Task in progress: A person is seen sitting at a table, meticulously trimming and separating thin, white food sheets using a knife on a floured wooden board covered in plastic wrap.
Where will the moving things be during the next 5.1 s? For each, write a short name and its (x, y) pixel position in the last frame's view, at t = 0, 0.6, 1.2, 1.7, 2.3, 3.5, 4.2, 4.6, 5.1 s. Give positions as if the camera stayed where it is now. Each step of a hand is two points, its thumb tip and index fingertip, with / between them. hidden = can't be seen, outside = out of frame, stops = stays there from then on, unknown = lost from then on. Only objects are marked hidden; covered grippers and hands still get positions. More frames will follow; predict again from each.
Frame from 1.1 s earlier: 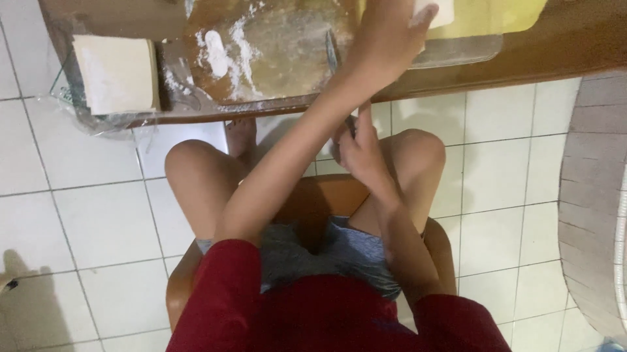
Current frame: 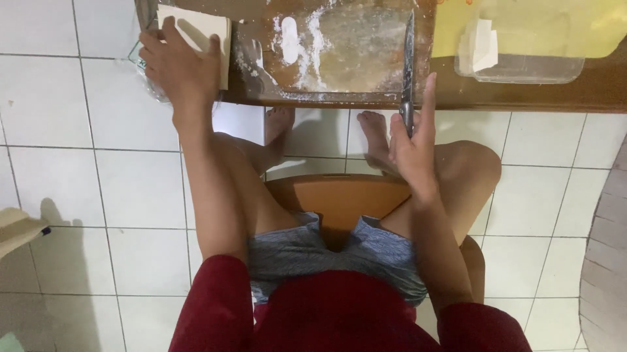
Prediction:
knife with dark handle: (408, 76) (393, 83) (395, 81) (418, 69) (422, 18) (423, 24) (329, 49) (330, 49) (337, 41)
thin white square dough sheet: (198, 39) (201, 43) (250, 17) (334, 31) (365, 27) (347, 14) (333, 15) stops
left hand: (211, 36)/(171, 21) (215, 67)/(198, 34) (213, 6)/(201, 3) (303, 15)/outside (335, 13)/outside (335, 15)/(354, 8) (284, 8)/outside (291, 7)/outside (293, 7)/outside
right hand: (397, 114)/(437, 74) (390, 117)/(420, 77) (389, 118)/(424, 76) (402, 116)/(442, 73) (390, 54)/outside (406, 52)/(443, 4) (354, 93)/(343, 61) (355, 92)/(345, 60) (358, 86)/(350, 54)

